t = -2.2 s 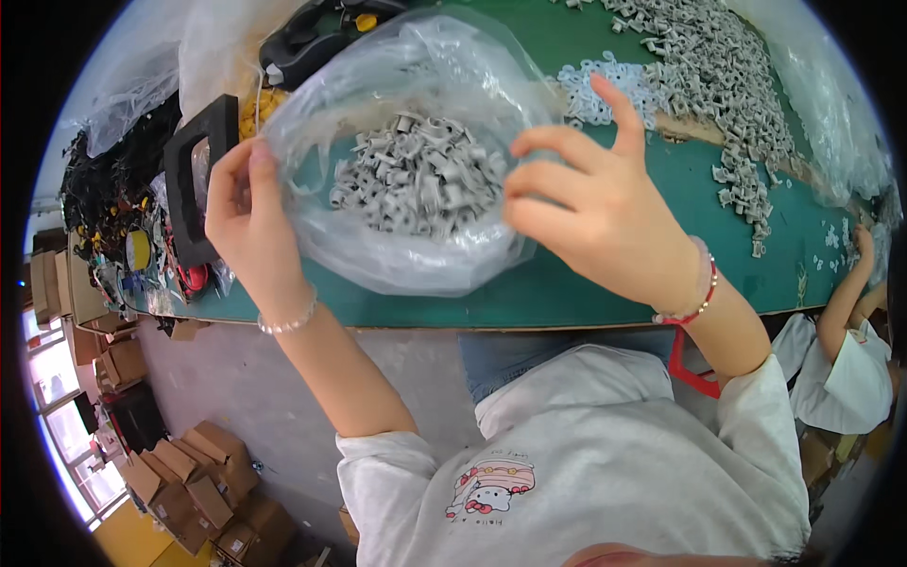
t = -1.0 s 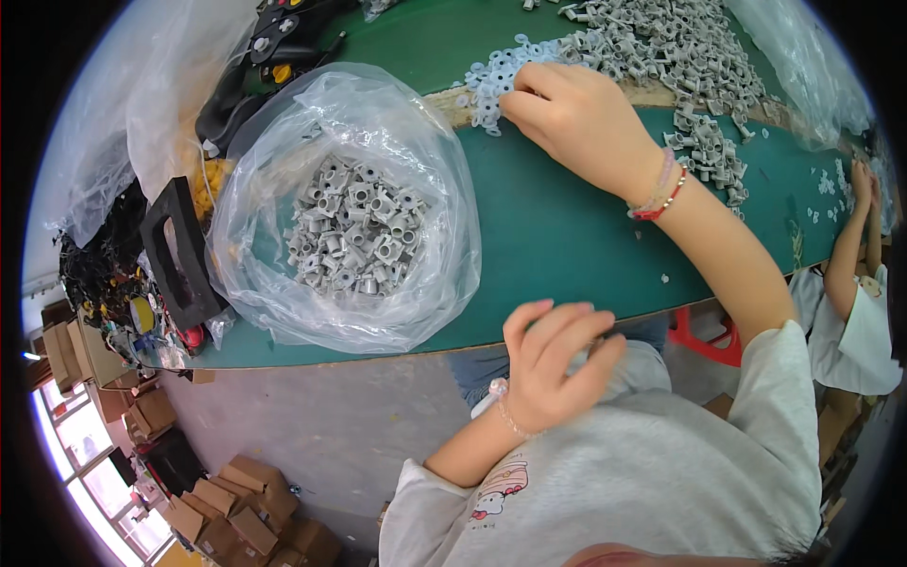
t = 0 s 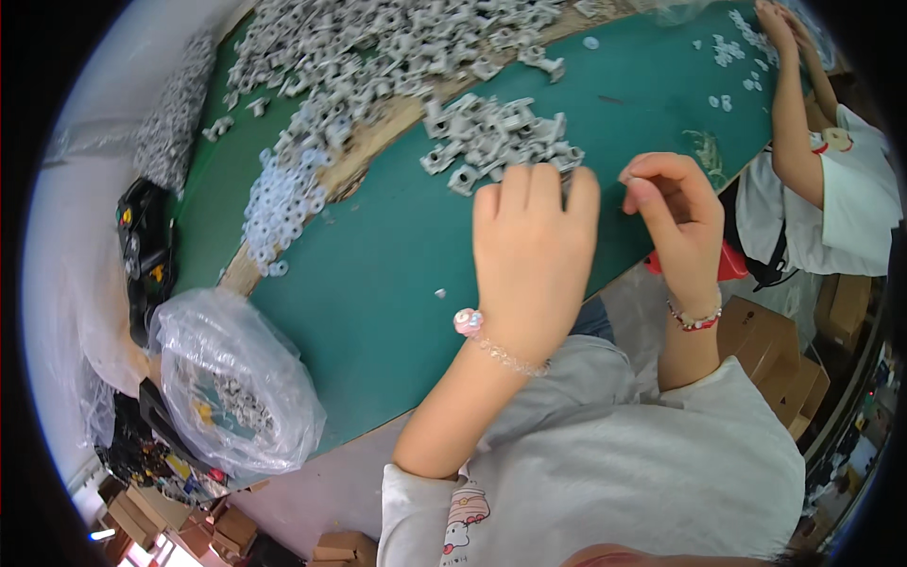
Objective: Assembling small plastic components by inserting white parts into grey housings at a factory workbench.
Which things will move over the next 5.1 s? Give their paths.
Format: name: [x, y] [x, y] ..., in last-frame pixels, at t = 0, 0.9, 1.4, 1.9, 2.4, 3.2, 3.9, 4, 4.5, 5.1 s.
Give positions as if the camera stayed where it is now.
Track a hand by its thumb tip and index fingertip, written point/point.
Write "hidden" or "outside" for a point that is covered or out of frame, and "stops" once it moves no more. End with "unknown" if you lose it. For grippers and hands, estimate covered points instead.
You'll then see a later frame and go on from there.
grey plastic housing: hidden [530, 369] [509, 401] [491, 396] [479, 383] hidden hidden hidden hidden hidden
grey plastic housing: hidden hidden hidden hidden hidden hidden [360, 361] [370, 364] [383, 319] [369, 331]
translucent white ring insert: [625, 177] [563, 368] [513, 404] [489, 398] [486, 382] hidden hidden hidden hidden hidden
left hand: [574, 214]/[573, 190] [524, 380]/[501, 369] [501, 394]/[483, 406] [490, 392]/[470, 399] [484, 385]/[458, 390] [224, 456]/[192, 471] [374, 390]/[333, 383] [384, 355]/[346, 339] [393, 329]/[356, 307] [375, 341]/[344, 325]
right hand: [630, 188]/[633, 173] [574, 372]/[571, 351] [517, 412]/[525, 395] [494, 409]/[500, 381] [481, 383]/[466, 349] [401, 217]/[386, 206] [372, 354]/[351, 330] [375, 370]/[357, 343] [329, 211]/[328, 198] [367, 327]/[355, 311]

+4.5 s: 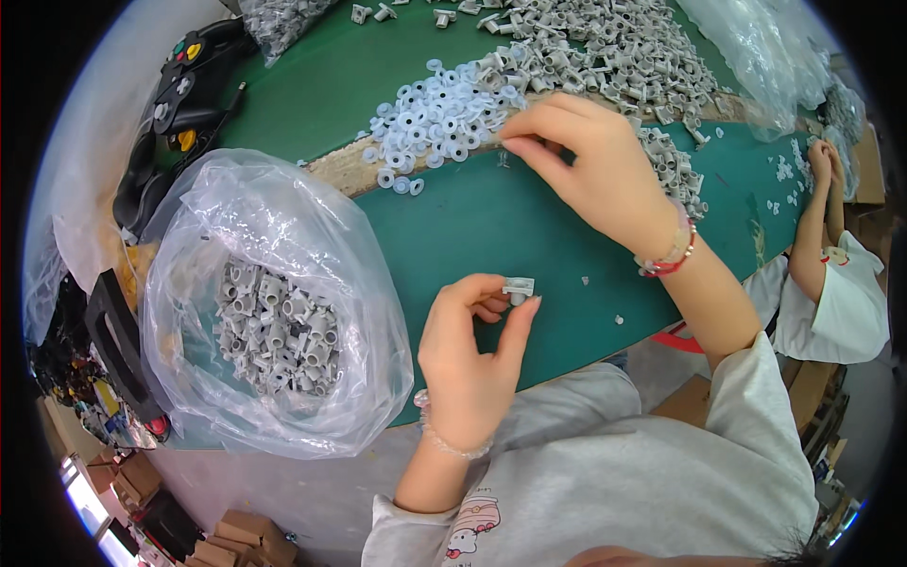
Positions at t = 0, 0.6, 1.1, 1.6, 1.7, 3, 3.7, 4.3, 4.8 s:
grey plastic housing: [519, 289] [514, 296] [521, 303] [509, 297] [502, 294] [525, 325] [525, 329] [515, 328] [524, 337]
translucent white ring insert: hidden [541, 277] [529, 300] hidden hidden [528, 325] hidden hidden [528, 336]
left hand: [519, 304]/[497, 267] [507, 310]/[490, 281] [515, 319]/[501, 288] [505, 317]/[490, 290] [498, 316]/[480, 290] [516, 341]/[498, 322] [515, 333]/[504, 327] [501, 335]/[498, 329] [502, 338]/[501, 334]
right hand: [519, 154]/[520, 142] [553, 286]/[543, 265] [535, 311]/[532, 291] [532, 303]/[518, 280] [531, 318]/[512, 281] [571, 367]/[529, 306] [553, 336]/[528, 316] [544, 337]/[515, 312] [550, 373]/[508, 290]

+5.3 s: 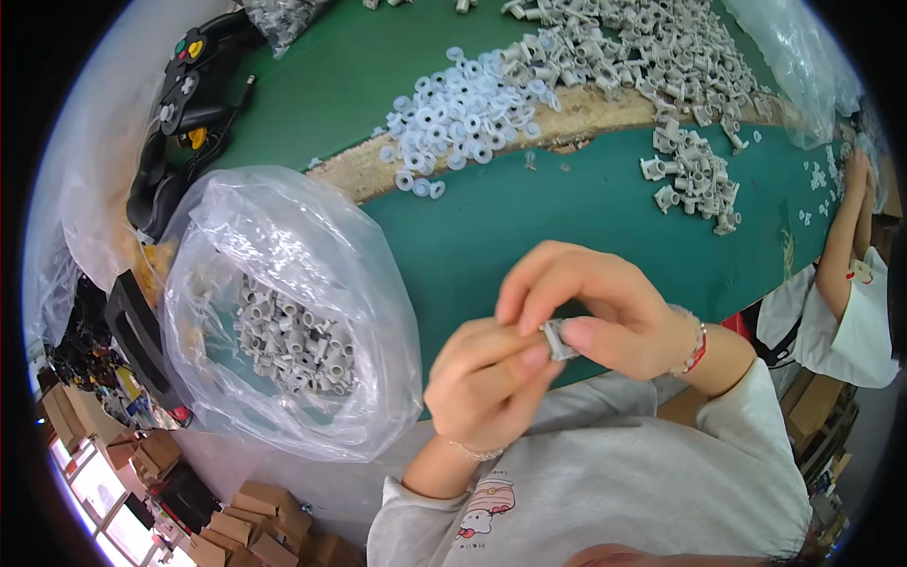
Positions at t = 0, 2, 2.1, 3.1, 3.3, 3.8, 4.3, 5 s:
grey plastic housing: hidden [579, 164] [585, 164] [622, 147] [619, 149] [617, 156] [606, 161] [603, 166]
translucent white ring insert: hidden [630, 155] [632, 156] [630, 144] [626, 147] [618, 155] [611, 161] hidden
left hand: [553, 355]/[540, 352] [557, 132]/[595, 149] [560, 134]/[598, 146] [609, 178]/[597, 159] [607, 180]/[597, 160] [604, 179]/[601, 161] [599, 168]/[589, 139] [599, 182]/[585, 140]
right hand: [565, 340]/[526, 330] [641, 130]/[618, 142] [639, 133]/[616, 141] [633, 163]/[632, 112] [630, 164]/[627, 118] [629, 156]/[619, 146] [621, 160]/[613, 147] [658, 116]/[613, 126]

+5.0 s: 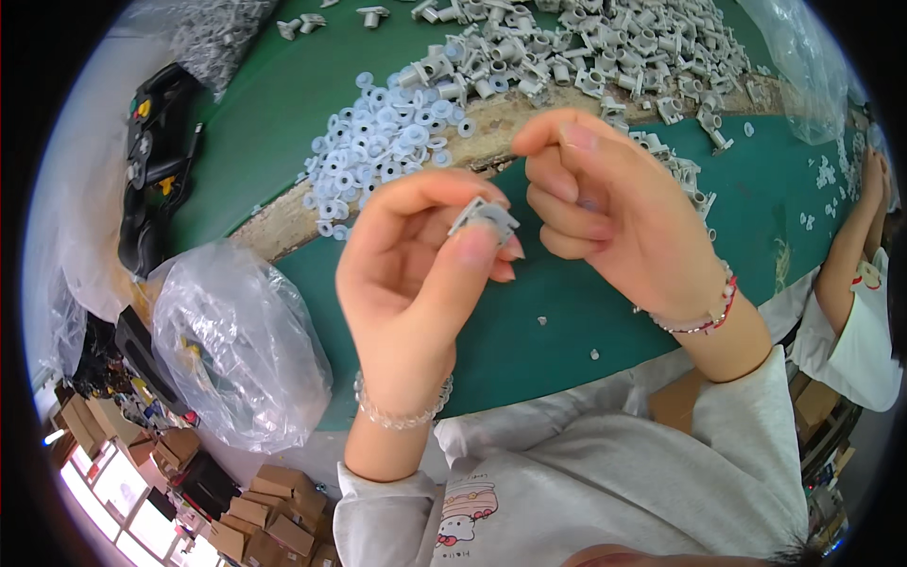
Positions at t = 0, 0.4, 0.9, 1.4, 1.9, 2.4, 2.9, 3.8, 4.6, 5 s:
grey plastic housing: hidden hidden hidden hidden [506, 203] [499, 225] [501, 243] [472, 238] [475, 261] [225, 471]
translucent white ring insert: [591, 206] [573, 191] [612, 118] [560, 149] [534, 205] [507, 222] [509, 246] [478, 238] [480, 261] hidden
left hand: [476, 246]/[464, 192] [147, 408]/[136, 389] [464, 107]/[451, 86] [470, 99]/[448, 77] [506, 249]/[467, 187] [504, 267]/[463, 212] [505, 291]/[459, 237] [474, 300]/[421, 230] [396, 292]/[447, 244] [268, 498]/[183, 461]
right hand: [573, 140]/[516, 158] [578, 198]/[561, 170] [634, 130]/[598, 91] [579, 155]/[511, 133] [559, 211]/[547, 184] [540, 237]/[527, 216] [563, 250]/[526, 232] [555, 271]/[506, 242] [558, 272]/[498, 235] [529, 193]/[506, 161]

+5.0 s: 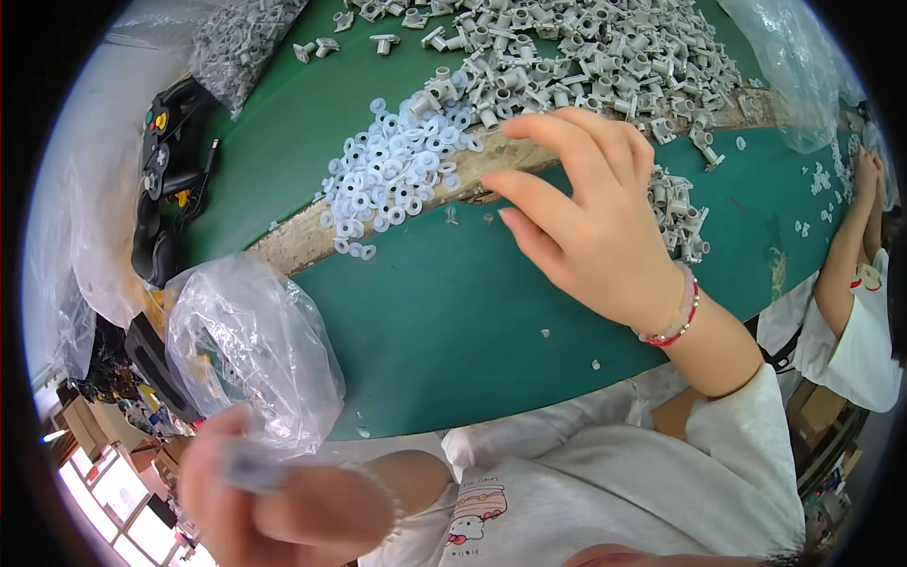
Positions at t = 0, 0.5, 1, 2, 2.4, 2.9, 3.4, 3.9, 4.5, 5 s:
grey plastic housing: hidden hidden hidden hidden [504, 194] [529, 207] [528, 211] [528, 218] [520, 219] [537, 233]
translucent white ring insert: hidden hidden hidden hidden [536, 213] [542, 208] [539, 210] [532, 215] [524, 222] [543, 233]
left hand: [291, 490]/[211, 455] [256, 367]/[217, 337] [442, 195]/[440, 175] [587, 234]/[594, 210] [464, 197]/[485, 171] [496, 216]/[508, 180] [493, 221]/[503, 180] [493, 227]/[515, 187] [478, 217]/[507, 183] [482, 224]/[513, 200]
right hand: [530, 213]/[508, 185] [486, 209]/[460, 191] [486, 197]/[469, 183] [592, 138]/[577, 112] [561, 207]/[550, 187] [555, 212]/[556, 193] [555, 220]/[558, 203] [544, 226]/[529, 195] [549, 228]/[544, 212] [570, 235]/[565, 217]

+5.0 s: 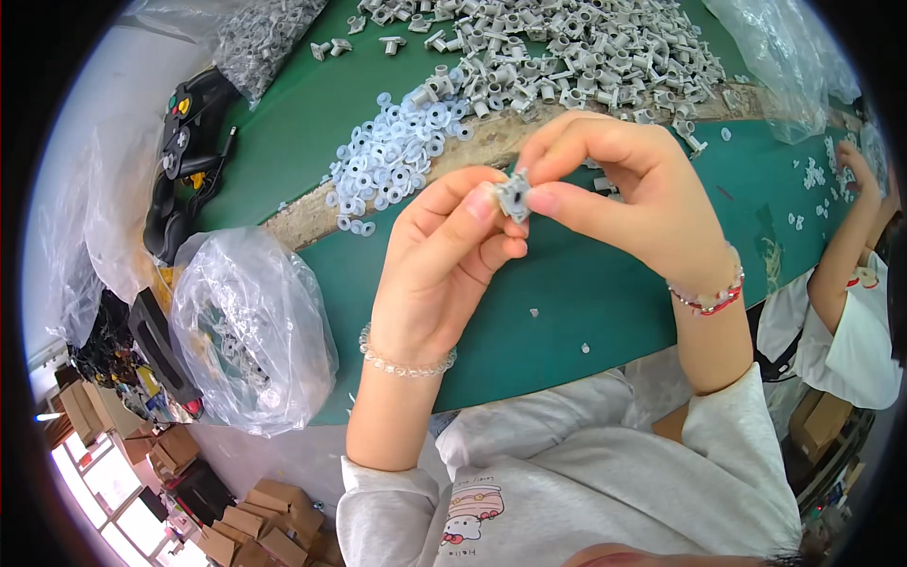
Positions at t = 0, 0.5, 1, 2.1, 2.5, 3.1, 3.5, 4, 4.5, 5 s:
grey plastic housing: [513, 197] [521, 218] [532, 249] hidden hidden hidden hidden hidden hidden hidden
grey plastic housing: hidden hidden hidden hidden [567, 190] [518, 178] [526, 186] [528, 201] [534, 204] [545, 220]
translucent white ring insert: [519, 197] [527, 222] [535, 249] hidden hidden hidden hidden hidden hidden hidden
translucent white ring insert: hidden hidden hidden [558, 75] [558, 92] [535, 176] [534, 182] [537, 191] [539, 200] [554, 214]
left hand: [464, 189]/[493, 171] [486, 196]/[518, 194] [491, 220]/[514, 227] [538, 178]/[538, 156] [553, 213]/[547, 194] [506, 208]/[482, 174] [511, 218]/[491, 187] [516, 233]/[496, 197] [517, 230]/[497, 193] [522, 246]/[507, 213]
right hand: [542, 195]/[539, 181] [549, 214]/[526, 186] [530, 181]/[516, 160] [576, 79]/[580, 69] [577, 101]/[568, 80] [548, 176]/[548, 172] [548, 189]/[553, 170] [542, 187]/[516, 175] [548, 164]/[518, 181] [568, 216]/[546, 196]

